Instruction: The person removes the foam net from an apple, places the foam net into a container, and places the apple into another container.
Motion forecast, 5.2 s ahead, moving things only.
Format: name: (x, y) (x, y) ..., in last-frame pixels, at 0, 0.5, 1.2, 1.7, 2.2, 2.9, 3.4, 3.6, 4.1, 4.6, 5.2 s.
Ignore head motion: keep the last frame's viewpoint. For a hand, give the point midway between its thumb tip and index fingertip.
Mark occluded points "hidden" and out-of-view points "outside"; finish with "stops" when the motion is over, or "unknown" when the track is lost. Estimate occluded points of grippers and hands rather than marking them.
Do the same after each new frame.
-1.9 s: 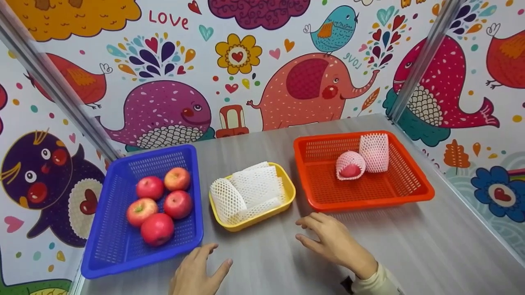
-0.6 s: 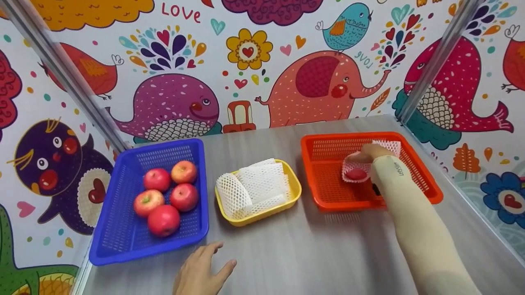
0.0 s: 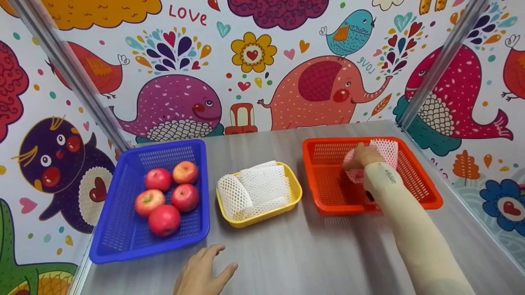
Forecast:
pinkish streaked apple: (358, 168) (347, 153) (314, 216) (288, 255) (288, 257) (286, 255) (282, 255) (280, 256) (272, 258) (264, 255) (249, 252)
white foam net: (355, 166) (345, 152) (310, 214) (286, 254) (284, 256) (284, 255) (281, 255) (278, 257) (273, 260) (269, 257) (279, 249)
left hand: (231, 261) (234, 260) (237, 259) (239, 260) (239, 260) (250, 258) (267, 257) (269, 263) (269, 263) (261, 262) (252, 254)
right hand: (350, 162) (343, 156) (309, 220) (289, 261) (284, 266) (283, 260) (279, 260) (277, 261) (273, 263) (287, 256) (301, 251)

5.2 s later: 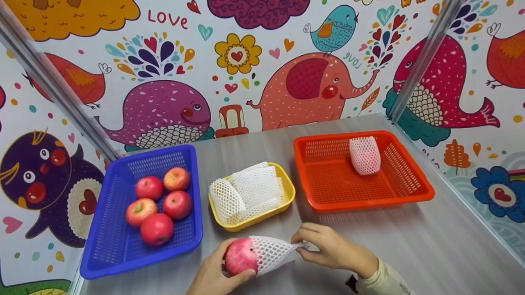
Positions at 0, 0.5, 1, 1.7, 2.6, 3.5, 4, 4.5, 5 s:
pinkish streaked apple: (243, 256) (238, 258) (239, 262) (239, 266) (241, 265) (229, 256) (176, 228) (179, 230) (181, 229)
white foam net: (272, 252) (279, 243) (274, 183) (264, 183) stops
left hand: (247, 258) (242, 257) (242, 263) (242, 267) (245, 265) (232, 256) (176, 226) (177, 229) (187, 231)
right hand: (295, 252) (301, 237) (294, 188) (265, 203) (280, 211) (297, 231) (299, 234) stops

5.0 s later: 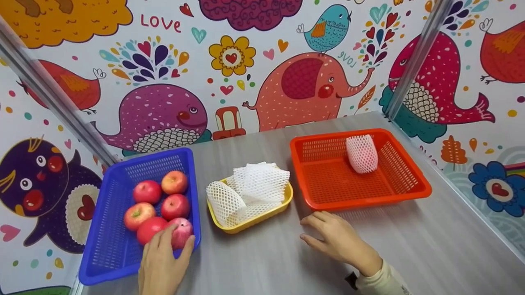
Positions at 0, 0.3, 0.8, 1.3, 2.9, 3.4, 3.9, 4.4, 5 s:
red apple: (362, 156) (362, 156) (362, 156) (362, 156) hidden (334, 151) (309, 192) (282, 246) (278, 258)
white foam net: (361, 153) (361, 153) (361, 153) (361, 153) hidden (329, 150) (303, 190) (275, 247) (272, 259)
left hand: (185, 234) (205, 246) (217, 254) (218, 259) (222, 262) (224, 262) stops
right hand: (301, 235) (300, 236) (301, 235) (331, 185) unknown

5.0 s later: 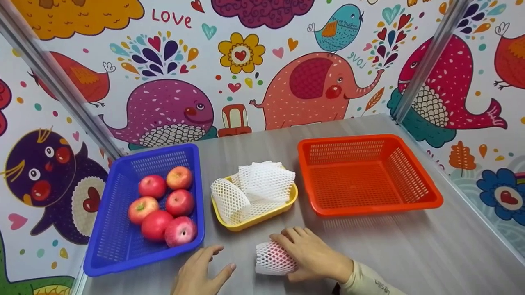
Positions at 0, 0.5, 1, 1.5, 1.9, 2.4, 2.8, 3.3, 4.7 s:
red apple: (281, 258) (283, 257) (282, 255) (280, 258) (275, 258) (268, 260) (264, 259) (257, 256) (239, 263)
white foam net: (276, 258) (276, 257) (276, 256) (273, 258) (269, 262) (264, 264) (261, 263) (257, 262) (275, 216)
left hand: (231, 260) (234, 261) (237, 262) (253, 262) (255, 266) (267, 265) (256, 263) (254, 260) (241, 264)
right hand: (279, 260) (281, 259) (282, 257) (278, 259) (275, 261) (265, 267) (269, 264) (274, 264) (297, 222)

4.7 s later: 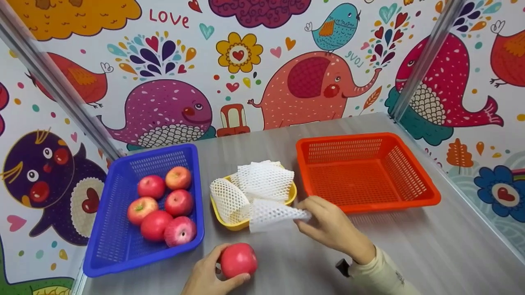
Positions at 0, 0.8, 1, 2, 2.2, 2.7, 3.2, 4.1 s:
red apple: (239, 261) (240, 267) (239, 269) (240, 267) (241, 267) (239, 261) (195, 233) (127, 212)
white foam net: (274, 215) (241, 178) (236, 189) (242, 194) stops
left hand: (240, 263) (242, 268) (242, 269) (242, 269) (243, 269) (241, 263) (198, 234) (124, 211)
right hand: (296, 221) (252, 189) (250, 200) (267, 209) (278, 217) (289, 224) (292, 228) (297, 234)

